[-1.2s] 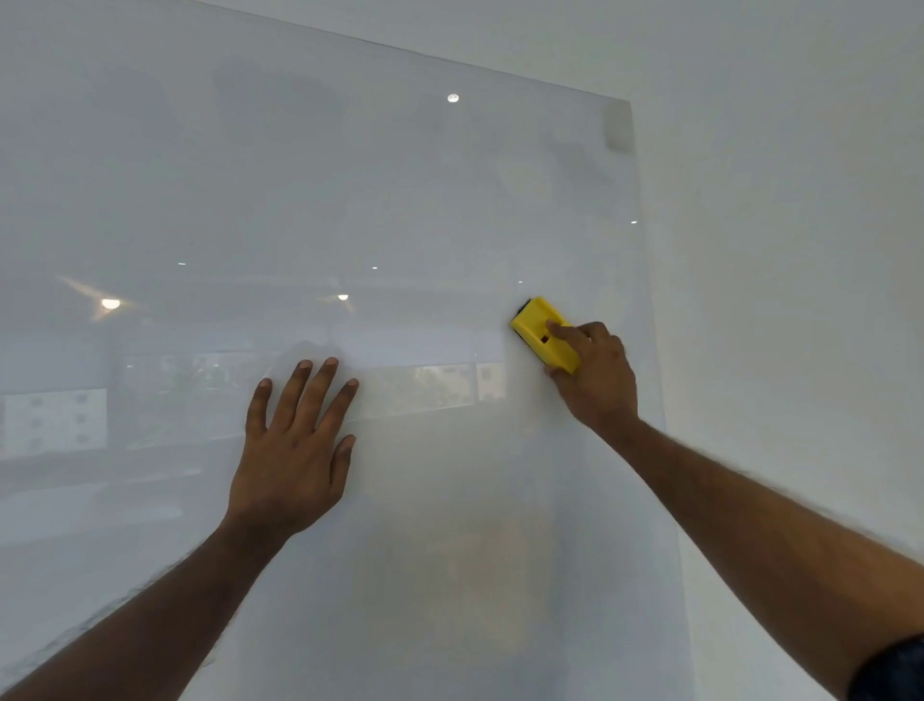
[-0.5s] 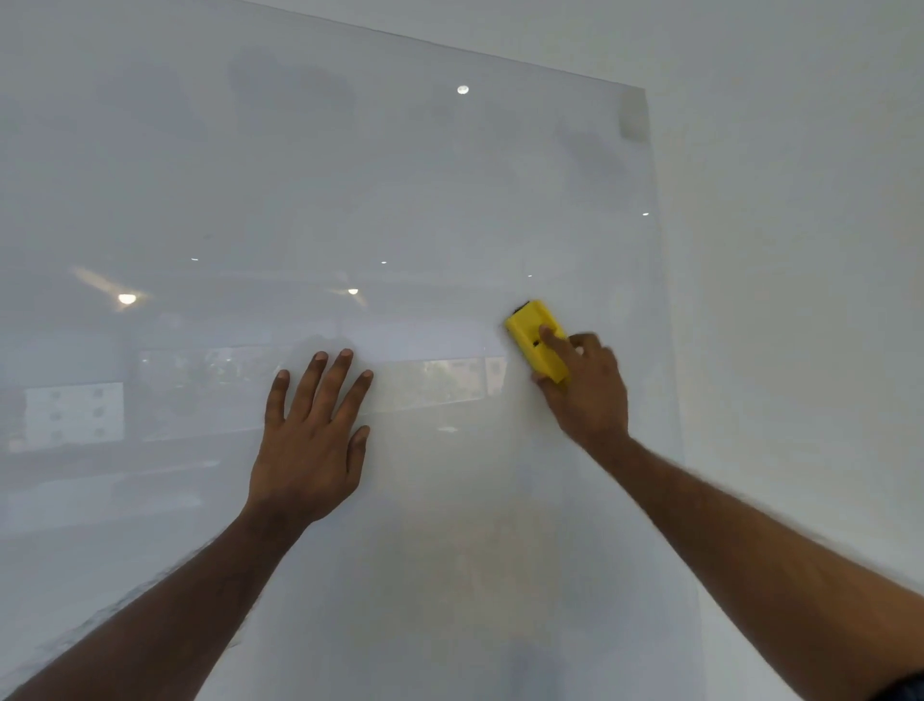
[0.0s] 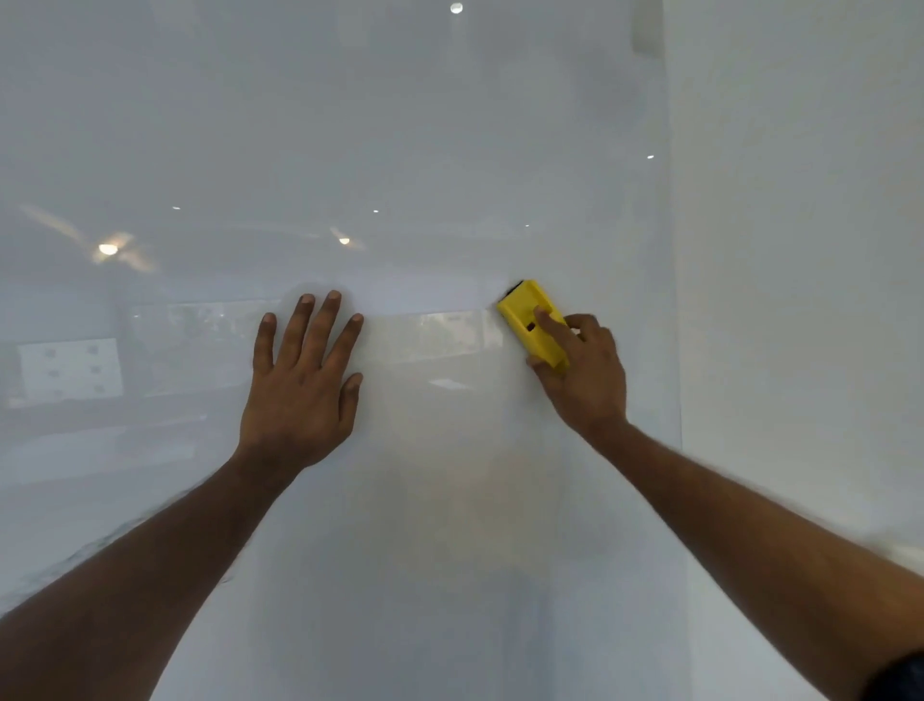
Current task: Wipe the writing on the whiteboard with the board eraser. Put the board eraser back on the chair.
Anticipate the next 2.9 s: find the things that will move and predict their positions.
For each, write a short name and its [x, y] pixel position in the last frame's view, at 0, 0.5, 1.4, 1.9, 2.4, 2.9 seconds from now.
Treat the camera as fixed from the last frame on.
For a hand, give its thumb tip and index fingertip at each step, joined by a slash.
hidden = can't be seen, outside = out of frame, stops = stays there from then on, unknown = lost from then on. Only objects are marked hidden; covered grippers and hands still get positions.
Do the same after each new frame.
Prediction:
yellow board eraser: [534, 324] [512, 430] outside outside outside outside
left hand: [352, 370]/[348, 315] [335, 438]/[339, 377] outside/[404, 684] outside outside outside
right hand: [532, 360]/[537, 313] [515, 467]/[515, 424] outside outside outside outside

